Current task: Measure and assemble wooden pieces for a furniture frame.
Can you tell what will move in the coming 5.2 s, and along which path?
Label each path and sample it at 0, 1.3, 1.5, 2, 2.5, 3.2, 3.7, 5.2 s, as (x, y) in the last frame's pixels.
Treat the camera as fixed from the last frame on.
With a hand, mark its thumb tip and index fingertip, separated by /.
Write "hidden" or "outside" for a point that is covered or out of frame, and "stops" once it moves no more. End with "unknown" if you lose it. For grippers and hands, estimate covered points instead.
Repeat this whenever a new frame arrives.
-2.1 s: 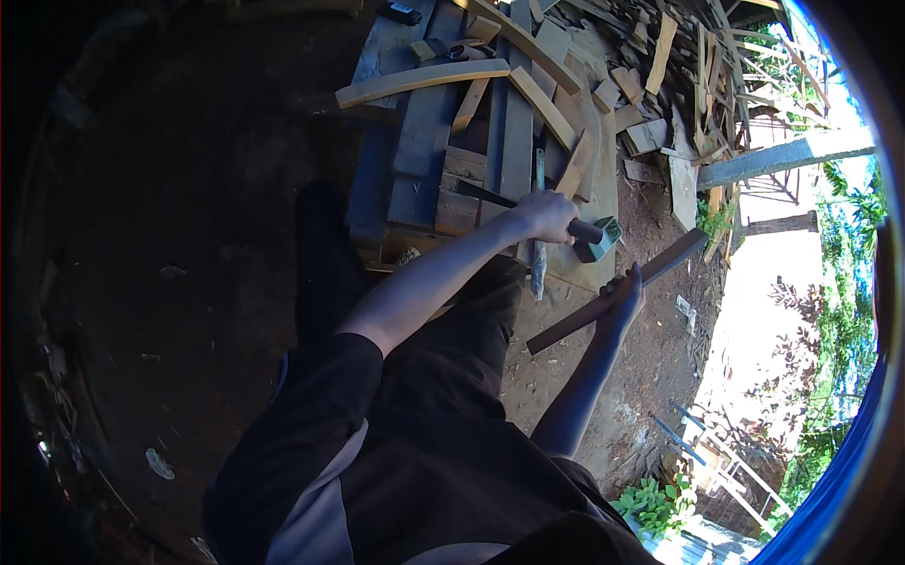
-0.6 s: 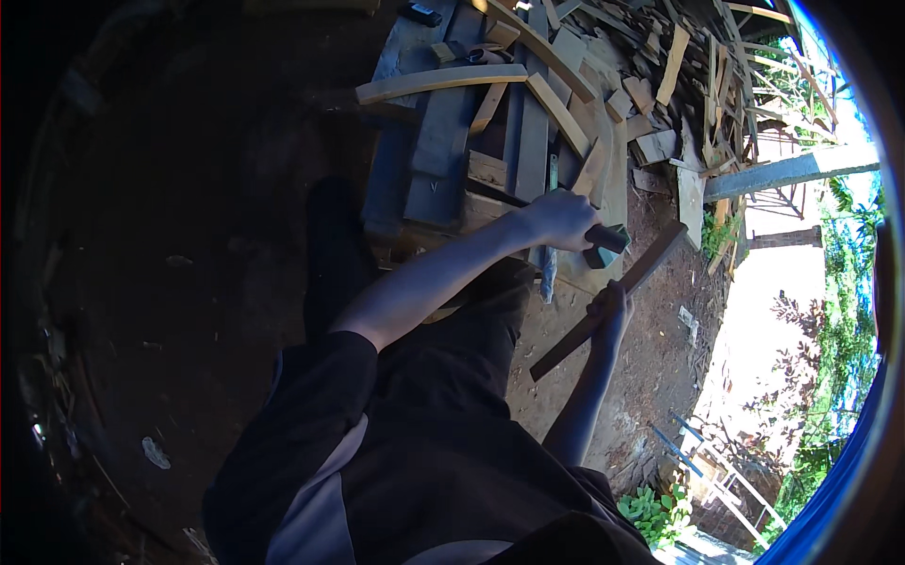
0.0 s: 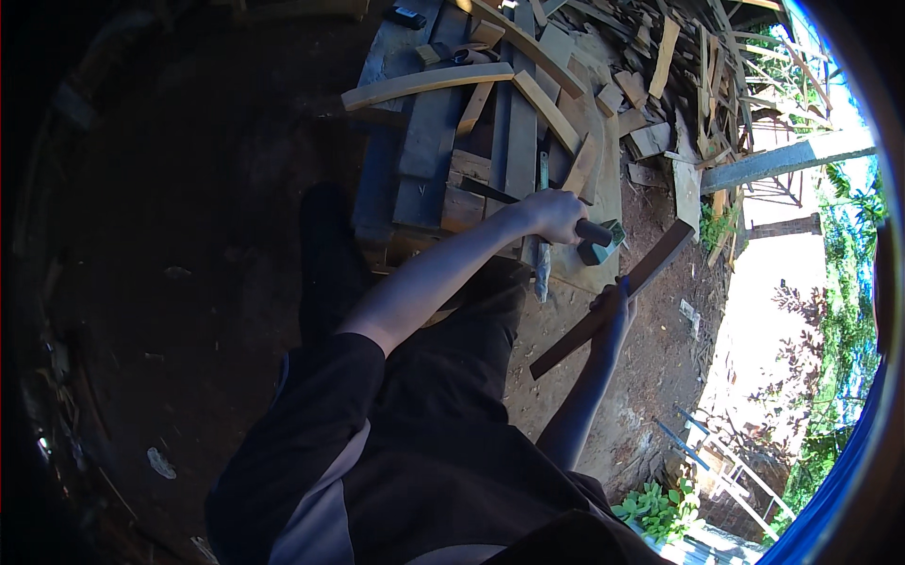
chisel with dark wooden handle: (539, 210) (533, 234) (542, 226) (535, 226) (535, 222) (532, 220) (551, 232) (525, 218)
long curved wooden slat: (614, 298) (620, 332) (608, 329) (596, 314) (599, 315) (609, 310) (609, 311) (577, 304)
left hand: (572, 241)/(575, 229) (560, 262)/(562, 251) (572, 253)/(574, 243) (571, 250)/(570, 240) (567, 253)/(567, 241) (565, 245)/(565, 232) (590, 260)/(591, 246) (559, 241)/(561, 230)
right hand: (622, 279)/(617, 281) (634, 310)/(623, 312) (609, 311)/(605, 319) (585, 302)/(588, 311) (592, 305)/(593, 312) (614, 290)/(612, 296) (602, 307)/(593, 312) (559, 300)/(561, 314)

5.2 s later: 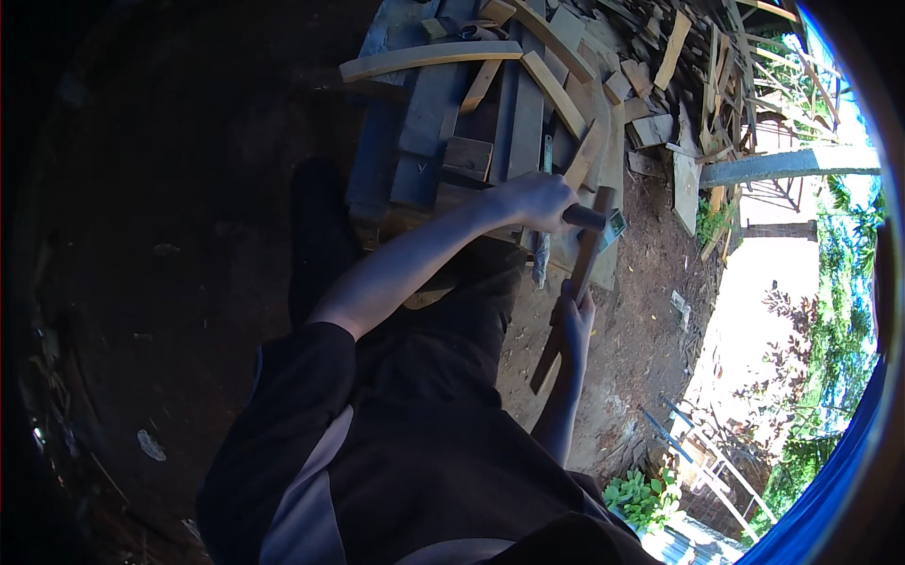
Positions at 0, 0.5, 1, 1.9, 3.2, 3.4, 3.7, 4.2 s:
chisel with dark wooden handle: (529, 199) (556, 214) (530, 193) (560, 207) (546, 222) (554, 223) (560, 221) (541, 213)
long curved wooden slat: (575, 290) (602, 303) (619, 300) (522, 245) (581, 287) (583, 297) stops
left hand: (563, 225)/(565, 214) (596, 247)/(601, 236) (565, 221)/(566, 212) (595, 239)/(598, 230) (579, 253)/(578, 237) (584, 255)/(584, 240) (592, 249)/(595, 239) (570, 245)/(573, 232)
right hand: (558, 285)/(559, 298) (600, 293)/(594, 299) (617, 285)/(611, 295) (531, 215)/(504, 216) (588, 261)/(578, 262) (594, 273)/(584, 276) stops

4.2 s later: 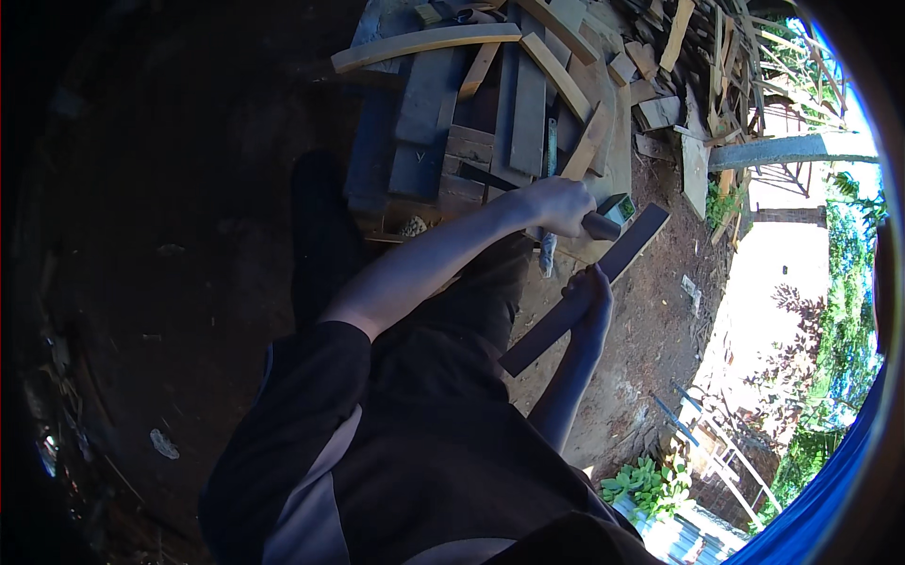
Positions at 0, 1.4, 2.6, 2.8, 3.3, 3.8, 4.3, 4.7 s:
chisel with dark wooden handle: (544, 201) (534, 215) (539, 197) (543, 180) (521, 102) (513, 98) (512, 93) (520, 99)
long curved wooden slat: (588, 290) (607, 268) (627, 249) (642, 206) (597, 93) (582, 84) (593, 132) (578, 144)
left hand: (575, 233)/(578, 219) (482, 186)/(476, 137) (461, 208)/(452, 171) (459, 199)/(450, 165) (548, 113)/(568, 53) (549, 108)/(551, 75) (544, 94)/(549, 82) (553, 104)/(566, 85)
right hand: (598, 267)/(587, 269) (605, 251)/(600, 251) (610, 226)/(601, 218) (613, 187)/(609, 179) (578, 50)/(572, 54) (559, 40)/(559, 41) (571, 124)/(581, 126) (558, 134)/(561, 132)

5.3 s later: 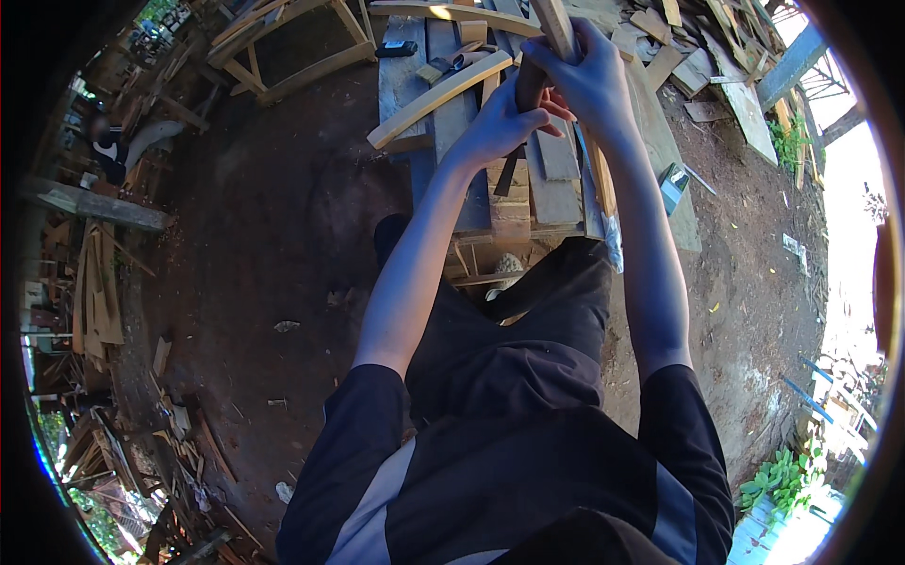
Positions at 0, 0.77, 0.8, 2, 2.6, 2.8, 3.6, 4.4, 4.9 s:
chisel with dark wooden handle: (522, 116) (512, 116) (513, 116) (507, 114) (509, 117) (508, 115) (503, 116) (511, 114) (517, 112)
long curved wooden slat: (580, 78) (595, 58) (606, 50) (633, 53) (631, 47) (611, 57) (606, 43) (663, 46) (679, 49)
left hand: (558, 114)/(561, 85) (548, 79)/(535, 97) (552, 80)/(539, 98) (541, 75)/(532, 89) (546, 84)/(534, 97) (546, 83)/(534, 96) (535, 80)/(524, 98) (547, 80)/(538, 90) (551, 81)/(545, 92)
right hand: (524, 44)/(547, 34) (529, 19)/(552, 8) (540, 13)/(564, 1) (589, 18)/(590, 21) (614, 12)/(618, 24) (593, 42)/(596, 49) (612, 60)/(618, 47) (639, 34)/(646, 42) (645, 41)/(642, 30)

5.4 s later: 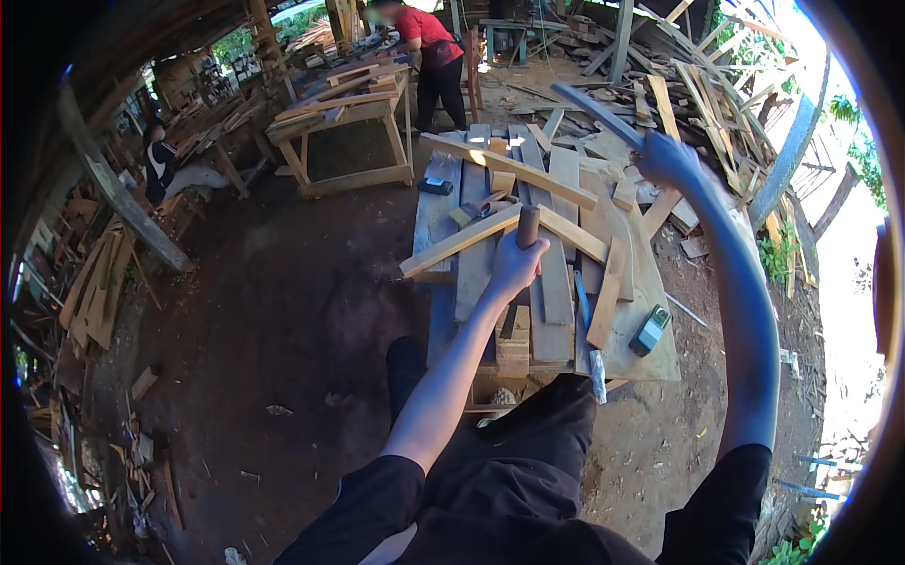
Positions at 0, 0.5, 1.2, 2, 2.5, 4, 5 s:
long curved wooden slat: (662, 155) (578, 133) (587, 194) (624, 212) (599, 149) (621, 256) (664, 185)
right hand: (643, 157)/(647, 140) (574, 152)/(534, 100) (578, 211)/(593, 192) (607, 218)/(617, 212) (582, 161)/(577, 122) (595, 248)/(607, 248) (654, 198)/(652, 141)

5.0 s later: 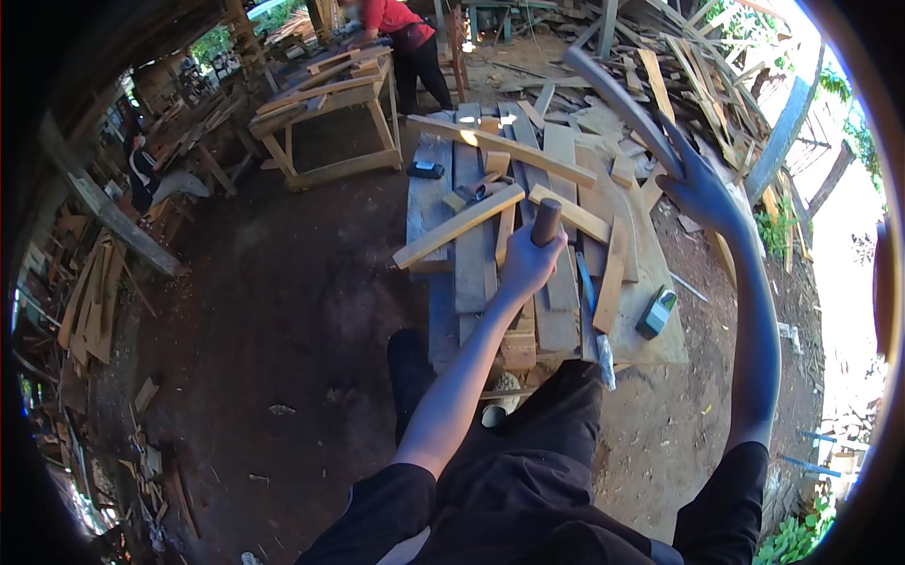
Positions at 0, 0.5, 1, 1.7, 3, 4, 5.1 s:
chisel with dark wooden handle: (533, 260) (534, 257) (537, 257) (533, 256) (532, 263) (538, 282) (543, 314)
long curved wooden slat: (676, 167) (571, 110) (582, 120) (637, 218) (649, 338) (592, 347) (549, 364)
left hand: (569, 234)/(557, 244) (569, 233)/(557, 243) (567, 232)/(556, 243) (566, 231)/(557, 239) (562, 237)/(553, 248) (578, 256)/(570, 261) (583, 291)/(565, 295)
right hand: (666, 180)/(663, 121) (560, 121)/(500, 67) (545, 131)/(523, 81) (621, 229)/(639, 212) (633, 342)/(646, 335) (574, 350)/(580, 354) (532, 352)/(541, 355)

